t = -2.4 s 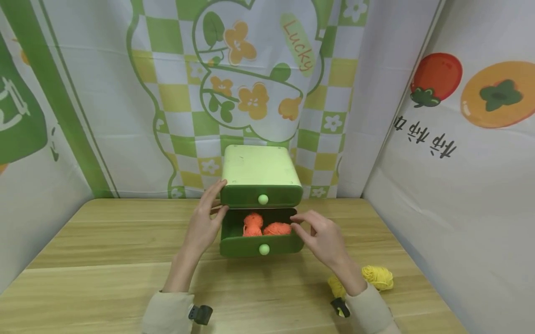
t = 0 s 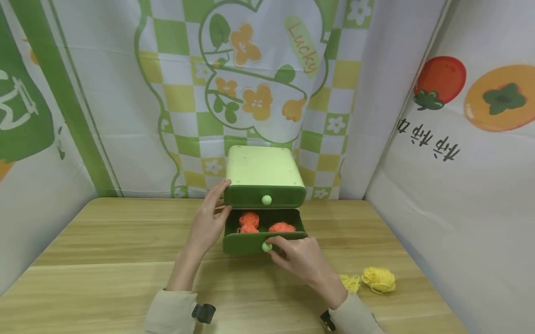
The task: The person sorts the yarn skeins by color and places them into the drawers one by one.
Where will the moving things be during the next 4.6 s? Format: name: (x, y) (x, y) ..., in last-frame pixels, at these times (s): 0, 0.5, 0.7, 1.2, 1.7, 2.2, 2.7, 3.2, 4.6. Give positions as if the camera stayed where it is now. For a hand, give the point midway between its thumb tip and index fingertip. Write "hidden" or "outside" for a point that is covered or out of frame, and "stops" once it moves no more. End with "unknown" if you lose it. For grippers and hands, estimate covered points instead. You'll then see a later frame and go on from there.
green middle drawer with round knob: (265, 239) (265, 236) (265, 234) (265, 229) (263, 225) (263, 222) stops
right hand: (261, 245) (262, 241) (261, 238) (259, 231) (259, 226) (259, 223) (259, 221) (258, 221) (252, 237)

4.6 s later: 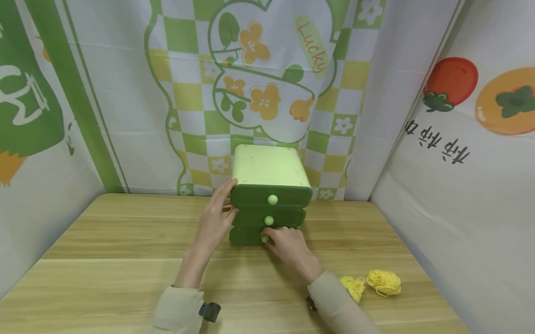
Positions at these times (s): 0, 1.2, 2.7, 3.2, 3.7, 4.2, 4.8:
green bottom drawer with round knob: (265, 237) (265, 243) (266, 259) stops
right hand: (258, 237) (258, 249) (260, 270) (280, 256) (294, 251) (302, 251) (318, 251)

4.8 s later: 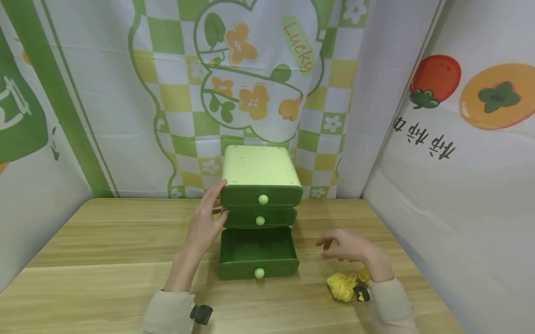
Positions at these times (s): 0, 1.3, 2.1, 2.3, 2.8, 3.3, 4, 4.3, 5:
yellow yarn skein: (341, 287) (341, 287) (341, 287) (341, 287) (341, 287) (341, 287) (341, 287) (345, 307) (345, 312)
right hand: (310, 250) (325, 271) (328, 274) (329, 273) (331, 278) (329, 271) (328, 276) (331, 290) (334, 299)

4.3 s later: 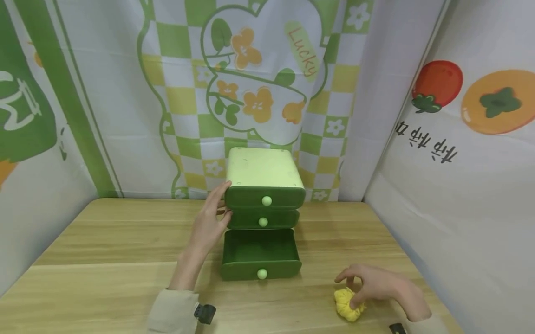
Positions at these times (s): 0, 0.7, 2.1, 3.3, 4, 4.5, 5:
yellow yarn skein: (349, 304) (349, 307) (310, 265) (277, 242) (272, 249) (268, 254) (267, 256)
right hand: (333, 291) (336, 300) (302, 258) (273, 239) (268, 243) (267, 250) (270, 250)

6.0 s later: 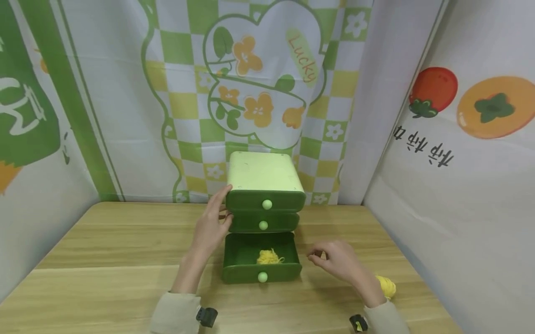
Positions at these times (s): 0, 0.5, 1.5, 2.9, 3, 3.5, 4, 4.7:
yellow yarn skein: (385, 288) (385, 288) (378, 290) (365, 285) (363, 284) (340, 270) (327, 261) (303, 251)
right hand: (300, 255) (321, 260) (364, 276) (357, 277) (354, 276) (334, 261) (321, 252) (299, 243)

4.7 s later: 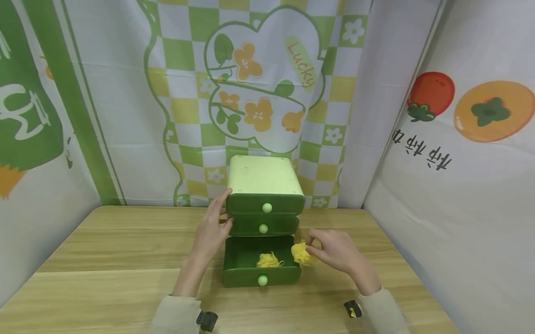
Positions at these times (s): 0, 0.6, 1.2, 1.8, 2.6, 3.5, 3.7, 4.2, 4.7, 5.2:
yellow yarn skein: (303, 253) (285, 247) (286, 251) (285, 251) (287, 256) (284, 246) stops
right hand: (299, 246) (281, 241) (281, 244) (279, 243) (280, 251) (264, 262) (257, 269) (254, 278) (254, 273) (255, 262)

